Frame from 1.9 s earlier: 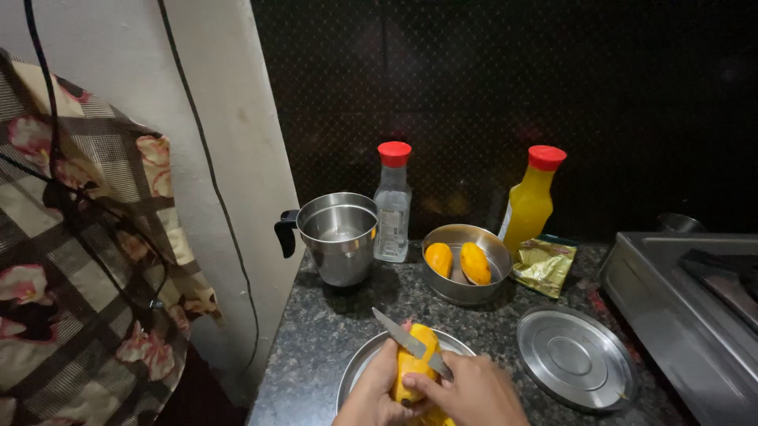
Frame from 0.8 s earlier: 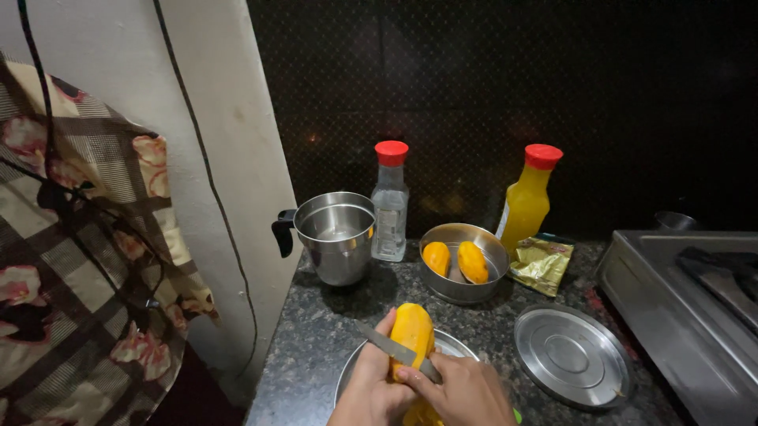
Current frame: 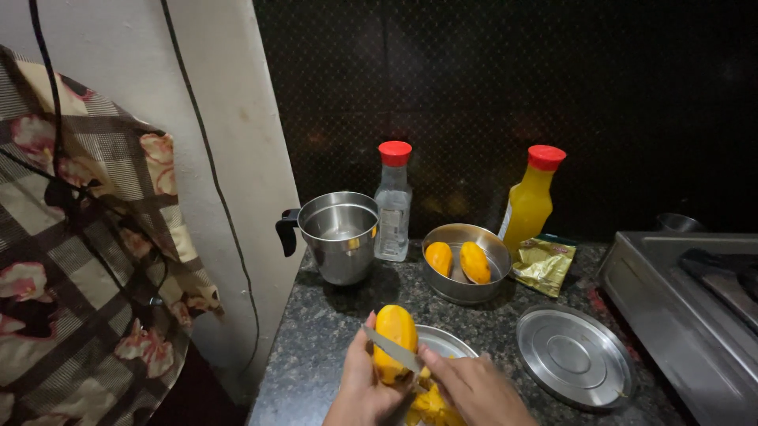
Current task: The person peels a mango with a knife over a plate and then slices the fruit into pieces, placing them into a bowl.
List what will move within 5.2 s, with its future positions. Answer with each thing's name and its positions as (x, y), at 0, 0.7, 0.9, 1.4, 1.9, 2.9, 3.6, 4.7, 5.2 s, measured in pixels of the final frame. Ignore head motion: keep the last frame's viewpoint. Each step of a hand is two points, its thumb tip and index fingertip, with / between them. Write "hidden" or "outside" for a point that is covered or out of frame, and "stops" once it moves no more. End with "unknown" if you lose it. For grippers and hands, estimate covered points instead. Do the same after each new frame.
peeled mango: (394, 342) (390, 363) (396, 371) (396, 379) (394, 377) (396, 382) (394, 382) (395, 379) (394, 372)
green-handled knife: (416, 363) (452, 377) (451, 363) (432, 365) (429, 364) (423, 364) (419, 367) (411, 372) (412, 378)
left hand: (368, 317)/(399, 323) (374, 332)/(408, 349) (376, 337)/(413, 354) (380, 345)/(418, 358) (380, 343)/(416, 356) (384, 345)/(416, 359) (380, 344)/(414, 360) (376, 342)/(411, 358) (379, 340)/(410, 354)
right hand: (437, 388)/(431, 355) (435, 425)/(467, 389) (428, 385)/(459, 384) (401, 396)/(444, 392) (398, 394)/(443, 393) (394, 390)/(437, 393) (394, 388)/(436, 397) (397, 388)/(429, 396) (388, 411)/(419, 386)

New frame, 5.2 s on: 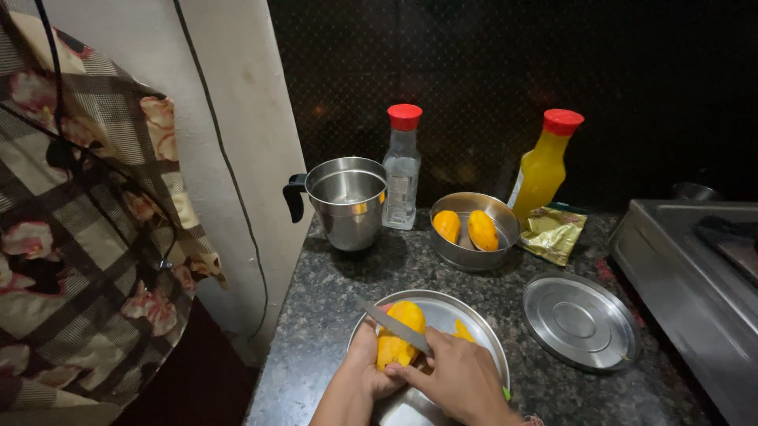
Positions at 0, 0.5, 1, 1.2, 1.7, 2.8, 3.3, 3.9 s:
peeled mango: (400, 336) (400, 337) (401, 334) (403, 334) (402, 328) (407, 318) stops
green-handled knife: (418, 341) (416, 344) (418, 342) (418, 344) (413, 352) (441, 337) (436, 333) (429, 338)
left hand: (386, 305)/(416, 319) (386, 305)/(417, 318) (380, 305)/(415, 316) (382, 304)/(416, 317) (380, 307)/(416, 316) (383, 292)/(416, 298) (387, 297)/(420, 305) (387, 304)/(414, 308)
right hand: (393, 371)/(424, 348) (392, 370)/(422, 353) (390, 368)/(425, 351) (391, 367)/(424, 352) (393, 361)/(419, 359) (411, 363)/(444, 340) (405, 352)/(432, 334) (407, 348)/(432, 332)

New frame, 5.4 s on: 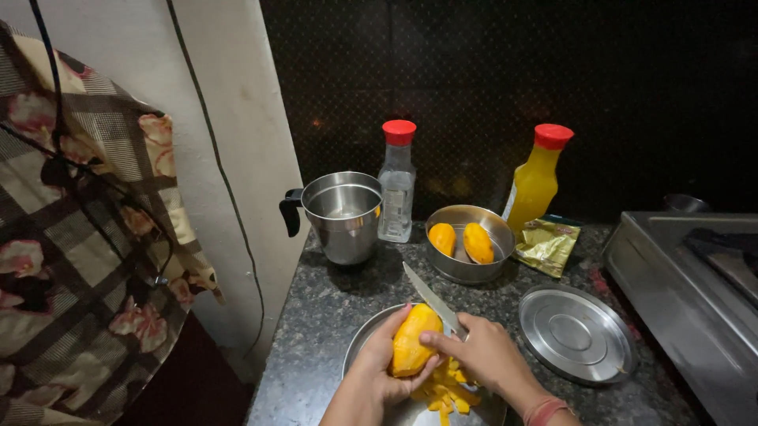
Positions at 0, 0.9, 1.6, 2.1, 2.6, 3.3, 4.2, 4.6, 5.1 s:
green-handled knife: (452, 322) (448, 321) (448, 321) (447, 320) (443, 325) (437, 331) (438, 332) (436, 335) (427, 344)
left hand: (406, 304)/(433, 325) (408, 306)/(434, 329) (409, 308)/(436, 330) (409, 307)/(435, 330) (407, 308)/(432, 328) (402, 313)/(427, 327) (406, 310)/(428, 328) (404, 308)/(428, 326) (398, 307)/(417, 319)
right hand: (424, 337)/(448, 335) (420, 340)/(439, 339) (421, 342)/(440, 339) (422, 340)/(437, 339) (422, 341)/(442, 346) (421, 343)/(444, 351) (419, 348)/(446, 352) (413, 359)/(451, 363) (410, 357)/(444, 367)

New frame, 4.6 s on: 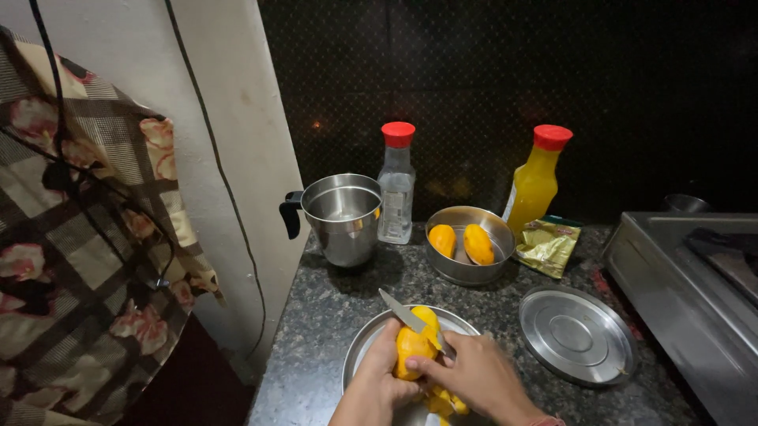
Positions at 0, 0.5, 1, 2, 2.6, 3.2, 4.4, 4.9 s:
peeled mango: (416, 343) (412, 338) (409, 329) (388, 335) (392, 334) (389, 332) (384, 336) (381, 334)
green-handled knife: (436, 337) (427, 346) (421, 351) (430, 343) (451, 327) (454, 333) stops
left hand: (404, 310)/(428, 328) (398, 309)/(417, 321) (392, 304)/(415, 315) (377, 313)/(386, 313) (391, 317)/(390, 309) (380, 314)/(391, 315) (378, 324)/(385, 319) (374, 321)/(388, 321)
right hand: (413, 362)/(451, 365) (409, 360)/(444, 370) (402, 365)/(438, 375) (432, 352)/(465, 381) (443, 350)/(459, 330) (441, 342)/(463, 338) (470, 356)/(467, 313) (473, 359)/(469, 329)

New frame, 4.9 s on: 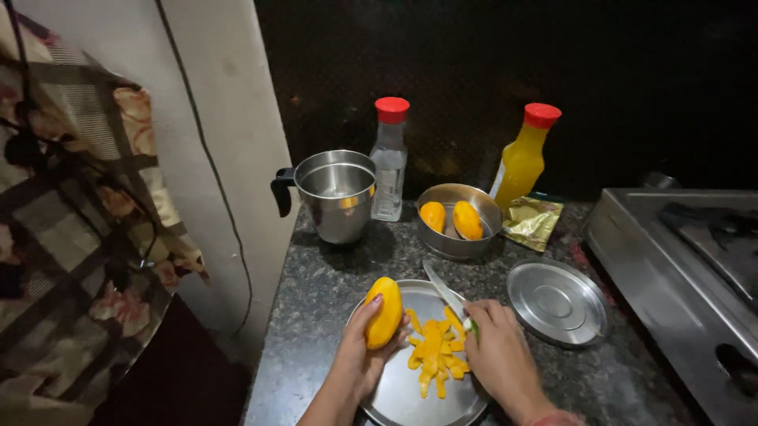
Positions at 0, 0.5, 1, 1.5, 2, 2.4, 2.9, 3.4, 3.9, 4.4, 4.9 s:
peeled mango: (383, 312) (376, 317) (378, 320) (449, 249) (461, 230) (450, 232) (450, 235) (451, 245) (448, 243) (452, 241) (445, 229)
green-handled knife: (462, 310) (477, 325) (477, 325) (477, 325) (477, 325) (477, 325) (477, 325) (477, 325) (477, 325) (477, 325) (477, 311)
large bunch of mango peels: (437, 351) (419, 355) (443, 349) (586, 304) (571, 306) stops
small bunch of mango peels: hidden hidden (399, 345) (399, 345) (399, 345) (399, 345) (402, 354) (416, 367) (443, 338) (564, 292) (564, 292)
left hand: (376, 301)/(388, 300) (366, 303)/(383, 303) (369, 306)/(383, 306) (442, 227)/(455, 231) (457, 206)/(467, 217) (447, 205)/(457, 217) (445, 210)/(458, 221) (446, 220)/(455, 229) (443, 218)/(453, 229) (449, 216)/(454, 225) (448, 205)/(447, 213)
right hand: (472, 334)/(468, 305) (421, 379)/(421, 330) (441, 343)/(442, 326) (577, 286)/(584, 279) (553, 287)/(538, 265) (435, 380)/(438, 333) (416, 368)/(418, 349) (420, 363)/(427, 356) (445, 330)/(450, 327) (571, 266)/(580, 256) (474, 334)/(481, 301)

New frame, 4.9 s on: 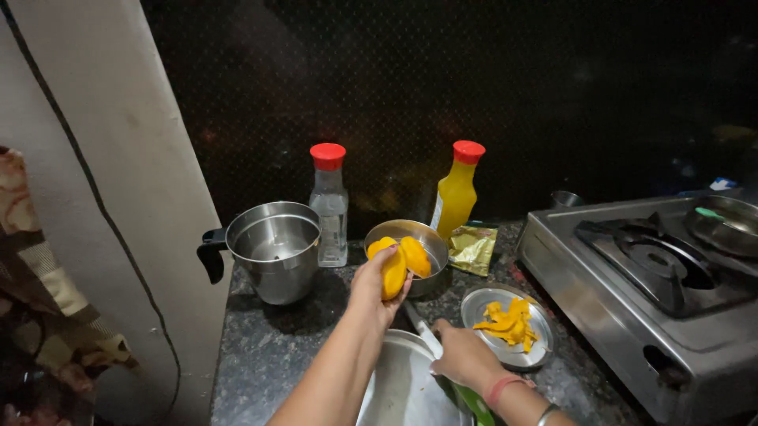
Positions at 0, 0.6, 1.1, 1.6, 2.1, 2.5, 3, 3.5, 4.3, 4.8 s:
peeled mango: (392, 270) (388, 261) (405, 257) (418, 279) (424, 294) (425, 307) (422, 321) (438, 306) (449, 321) (449, 321)
green-handled knife: (437, 350) (467, 268) (465, 293) (464, 313) (469, 309) (467, 316) (516, 326) (537, 233) (556, 232) (528, 242)
large steel plate: (397, 394) (397, 394) (397, 394) (397, 394) (390, 386) (332, 358) (329, 347) stops
steel bowl: (406, 254) (406, 254) (402, 254) (413, 261) (428, 278) (430, 293) (423, 304) (426, 279) (438, 298) (438, 298)
peeled mango: (416, 257) (416, 257) (414, 251) (432, 257) (447, 273) (451, 284) (438, 289) (447, 268) (459, 286) (445, 283)
peeled mango: (377, 250) (377, 250) (373, 250) (395, 253) (402, 273) (404, 284) (396, 291) (401, 270) hidden hidden
left hand: (392, 246)/(391, 253) (389, 238)/(388, 242) (403, 247)/(380, 244) (405, 259)/(386, 245) (389, 330)/(380, 321) (358, 316)/(352, 299) (406, 289)/(394, 269) (427, 286)/(405, 263) (420, 289)/(414, 280) (416, 285)/(405, 283)
right hand: (435, 368)/(436, 332) (447, 279)/(442, 278) (424, 281)/(424, 267) (431, 287)/(433, 284) (438, 297)/(447, 302) (435, 311)/(446, 320) (437, 307)/(447, 315) (433, 298)/(448, 298) (451, 283)/(459, 270) (438, 298)/(450, 285)

